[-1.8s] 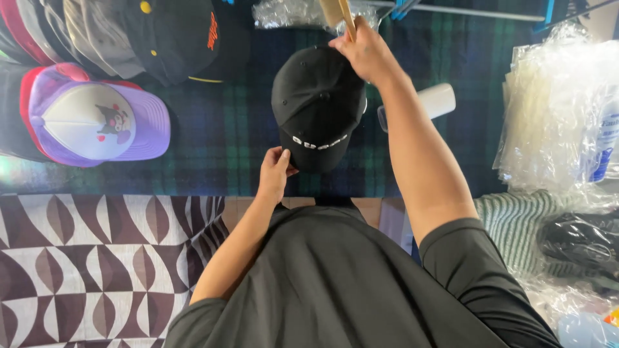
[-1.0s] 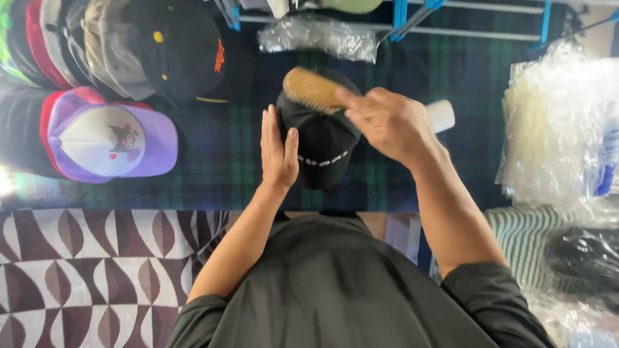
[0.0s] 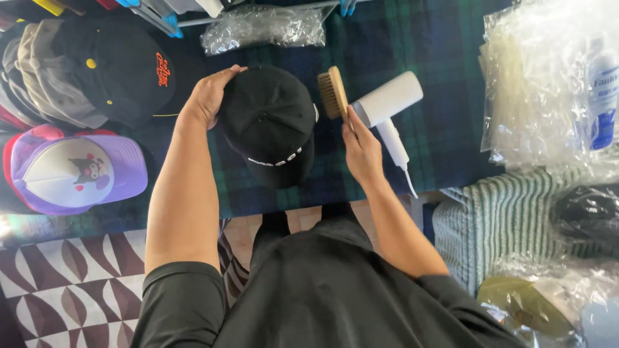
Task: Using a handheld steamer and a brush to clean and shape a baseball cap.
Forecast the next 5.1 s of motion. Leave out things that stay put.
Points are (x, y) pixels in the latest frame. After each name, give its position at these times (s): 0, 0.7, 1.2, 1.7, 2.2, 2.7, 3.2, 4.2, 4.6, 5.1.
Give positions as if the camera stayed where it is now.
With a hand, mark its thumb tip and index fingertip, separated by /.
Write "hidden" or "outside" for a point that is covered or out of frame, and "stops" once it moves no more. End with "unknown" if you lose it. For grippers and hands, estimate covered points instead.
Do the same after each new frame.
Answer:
wooden brush: (336, 97) (330, 112) (299, 66) (158, 128) (146, 108) (158, 161) (159, 170) (197, 154) (305, 118) (318, 118)
left hand: (237, 68)/(248, 69) (212, 67)/(220, 64) (222, 138)/(217, 124) (228, 123)/(219, 101) (186, 97)/(202, 102) (217, 165)/(204, 144) (214, 165)/(199, 150) (258, 176)/(242, 168) (266, 172)/(259, 162) (263, 176)/(259, 168)
right hand: (346, 128)/(349, 108) (347, 144)/(346, 128) (343, 91)/(348, 69) (277, 158)/(275, 141) (292, 129)/(297, 108) (294, 129)/(297, 110) (302, 128)/(309, 105) (262, 154)/(271, 144) (338, 124)/(336, 135) (338, 132)/(341, 120)

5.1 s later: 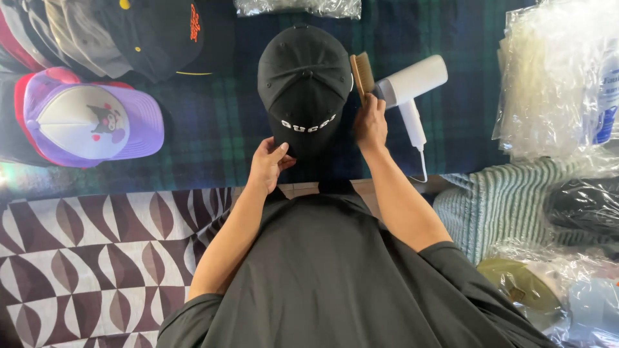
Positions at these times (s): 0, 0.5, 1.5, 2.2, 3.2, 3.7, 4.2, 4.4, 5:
wooden brush: (364, 81) (347, 109) (347, 109) (347, 109) hidden hidden hidden hidden hidden
white handheld steamer: (411, 86) (411, 86) (411, 87) (273, 127) (230, 117) (230, 117) (227, 118) (207, 63) outside
left hand: (286, 144)/(281, 137) (266, 54)/(270, 40) (266, 142)/(263, 129) (298, 155)/(313, 165) (243, 138)/(236, 132) (240, 137)/(238, 136) (240, 135)/(243, 145) (215, 93)/(212, 92) (282, 39)/(270, 21)
right hand: (362, 108)/(367, 96) (355, 63)/(355, 42) (402, 124)/(417, 101) (290, 194)/(294, 157) (320, 59)/(320, 39) (324, 60)/(323, 40) (325, 58)/(323, 39) (321, 59)/(320, 39) (332, 63)/(337, 45)

